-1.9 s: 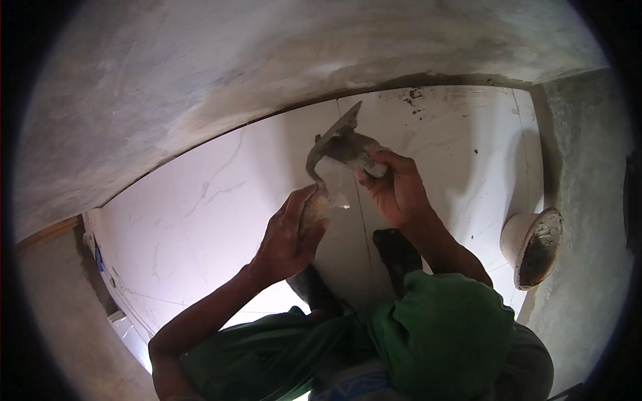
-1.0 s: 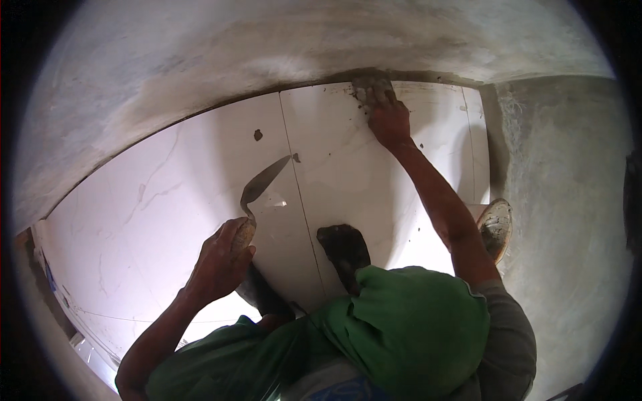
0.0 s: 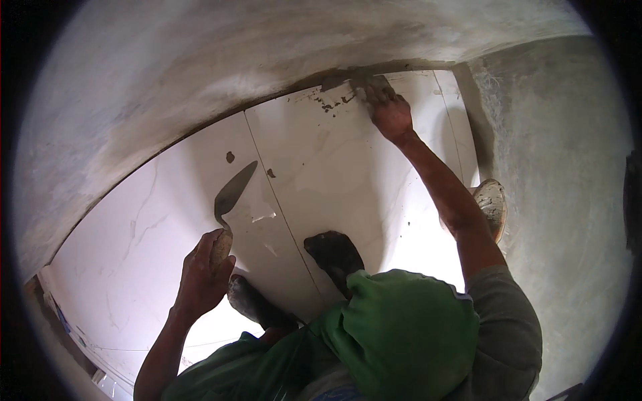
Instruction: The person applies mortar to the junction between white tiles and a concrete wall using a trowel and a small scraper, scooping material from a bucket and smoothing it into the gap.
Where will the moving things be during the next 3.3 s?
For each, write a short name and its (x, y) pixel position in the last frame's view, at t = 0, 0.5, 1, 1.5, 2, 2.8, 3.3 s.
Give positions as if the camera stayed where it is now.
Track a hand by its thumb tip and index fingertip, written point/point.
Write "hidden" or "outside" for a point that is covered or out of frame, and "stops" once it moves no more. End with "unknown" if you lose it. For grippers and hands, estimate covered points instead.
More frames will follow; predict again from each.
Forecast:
pointed trowel with wooden handle: (225, 204) (221, 197) (208, 212) (205, 216) (203, 217) (204, 207) (218, 195)
small flat scraper: (370, 87) (441, 78) (447, 72) (419, 77) (370, 79) (371, 99) (433, 76)
left hand: (230, 260)/(222, 234) (221, 253)/(216, 227) (206, 263)/(206, 243) (206, 270)/(204, 245) (210, 272)/(203, 245) (208, 259)/(205, 237) (217, 247)/(214, 227)
right hand: (382, 108)/(370, 91) (440, 82)/(444, 80) (446, 78)/(452, 77) (416, 72)/(421, 78) (371, 81)/(379, 79) (391, 90)/(378, 91) (428, 84)/(430, 83)

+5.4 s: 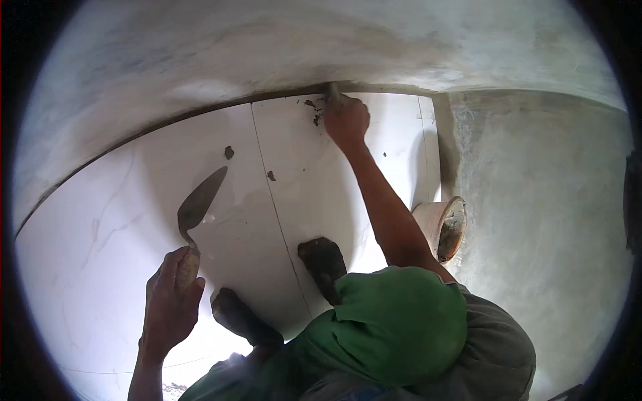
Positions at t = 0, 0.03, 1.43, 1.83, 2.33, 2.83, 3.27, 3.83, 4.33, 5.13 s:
pointed trowel with wooden handle: (191, 216) (191, 215) (202, 271) (174, 316) (148, 335) (155, 296) (158, 262) (205, 182) (216, 204) (209, 197)
small flat scraper: (334, 94) (328, 95) (302, 112) (243, 189) (306, 93) (288, 87) (359, 101) (435, 186) (440, 215) (458, 227)
left hand: (195, 281)/(189, 251) (196, 280)/(190, 250) (225, 328)/(209, 314) (216, 356)/(196, 342) (195, 381)/(178, 366) (187, 343)/(174, 327) (177, 317)/(168, 296) (204, 247)/(189, 221) (203, 261)/(195, 240) (202, 257)/(193, 233)
right hand: (331, 100)/(334, 106) (325, 101)/(328, 107) (306, 139)/(296, 119) (253, 212)/(241, 198) (301, 106)/(298, 101) (305, 97)/(298, 91) (356, 105)/(351, 99) (445, 195)/(442, 191) (443, 215)/(440, 211) (469, 230)/(464, 224)

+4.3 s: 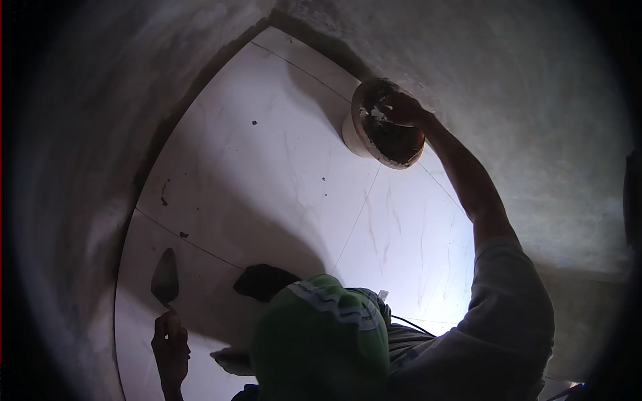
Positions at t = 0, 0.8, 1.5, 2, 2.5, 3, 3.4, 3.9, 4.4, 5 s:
pointed trowel with wooden handle: (166, 289) (156, 291) (162, 337) (156, 330) (162, 345) (165, 348) (169, 344) (157, 346) (162, 348) (153, 333)
small flat scraper: (380, 110) (382, 118) (164, 170) (172, 166) (166, 172) (152, 179) (160, 181) (155, 186) (150, 192) (157, 201)
left hand: (181, 328)/(176, 316) (175, 327)/(168, 315) (186, 365)/(178, 354) (181, 361)/(172, 348) (188, 372)/(181, 361) (189, 372)/(183, 363) (191, 368)/(185, 359) (182, 371)/(175, 360) (186, 372)/(180, 364) (179, 361)/(171, 352)
right hand: (382, 108)/(378, 106) (396, 112)/(387, 108) (181, 171)/(163, 171) (195, 167)/(182, 165) (182, 175)/(173, 175) (169, 184)/(151, 184) (178, 186)/(157, 186) (170, 192)/(157, 193) (170, 204)/(152, 205) (181, 211)/(165, 209)

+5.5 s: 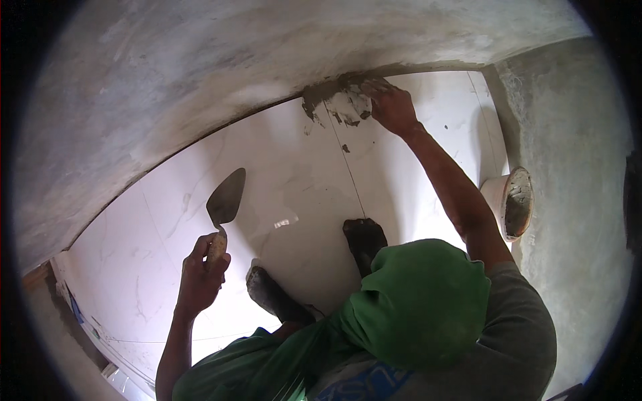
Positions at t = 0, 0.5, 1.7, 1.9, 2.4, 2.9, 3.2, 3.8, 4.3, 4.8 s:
pointed trowel with wooden handle: (222, 210) (230, 202) (225, 198) (221, 198) (191, 214) (198, 204) (202, 196) (213, 184) (209, 201) (203, 217)
small flat scraper: (367, 92) (383, 89) (413, 101) (418, 78) (384, 87) (336, 99) (318, 96) (313, 117) (381, 103) (283, 111)
left hand: (226, 254)/(222, 241) (232, 246)/(226, 234) (230, 240)/(224, 228) (223, 239)/(220, 229) (192, 252)/(193, 241) (204, 245)/(204, 232) (208, 237)/(209, 221) (219, 224)/(219, 210) (216, 240)/(215, 227) (219, 258)/(214, 244)
right hand: (375, 98)/(365, 89) (389, 106)/(376, 94) (419, 99)/(417, 101) (420, 83)/(421, 84) (381, 80)/(390, 80) (337, 90)/(345, 91) (315, 100)/(325, 90) (321, 114)/(318, 114) (374, 101)/(381, 104) (285, 113)/(297, 113)

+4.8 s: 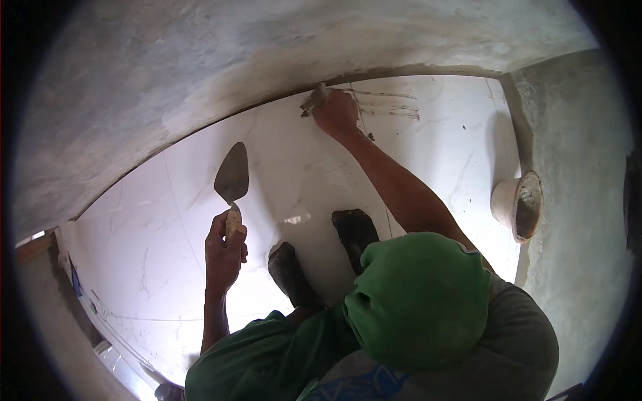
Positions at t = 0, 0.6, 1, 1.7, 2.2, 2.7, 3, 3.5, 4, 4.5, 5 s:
pointed trowel with wooden handle: (231, 186) (215, 220) (219, 240) (215, 214) (214, 187) (216, 158) (214, 182) (215, 164) (251, 148) (251, 127) (246, 171)
small flat scraper: (316, 98) (322, 98) (322, 112) (294, 108) (294, 113) (294, 129) (243, 133) (284, 120) (286, 123) (294, 144) (349, 94)
left hand: (242, 228)/(238, 216) (233, 262)/(225, 251) (240, 282)/(232, 272) (225, 260)/(219, 246) (215, 226)/(212, 214) (202, 192)/(208, 183) (198, 201)/(217, 201) (182, 196)/(214, 186) (218, 165)/(247, 166) (251, 181)/(247, 160) (244, 218)/(241, 196)
right hand: (318, 100)/(328, 102) (324, 118)/(309, 100) (338, 123)/(320, 116) (310, 125)/(292, 114) (307, 132)/(287, 117) (312, 141)/(308, 139) (266, 149)/(258, 138) (296, 154)/(279, 129) (300, 154)/(299, 135) (320, 145)/(309, 141) (356, 115)/(357, 101)

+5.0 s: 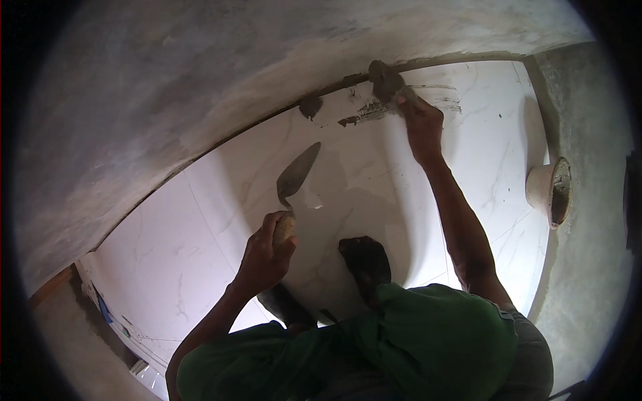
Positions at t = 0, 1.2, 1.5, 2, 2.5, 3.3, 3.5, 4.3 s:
pointed trowel with wooden handle: (290, 184) (270, 184) (270, 182) (264, 178) (257, 177) (250, 179) (241, 185) (254, 179)
small flat scraper: (391, 87) (386, 108) (369, 71) (365, 93) (383, 83) (358, 94) (354, 120) (387, 99)
left hand: (294, 238)/(287, 214) (281, 235)/(273, 212) (277, 235)/(268, 212) (272, 227)/(265, 208) (265, 229)/(257, 208) (261, 231)/(251, 213) (257, 236)/(246, 218) (266, 232)/(257, 213)
right hand: (402, 111)/(399, 94) (398, 133)/(383, 112) (376, 102)/(362, 79) (376, 117)/(359, 97) (393, 106)/(380, 87) (367, 117)/(351, 102) (363, 136)/(348, 123) (406, 118)/(390, 104)

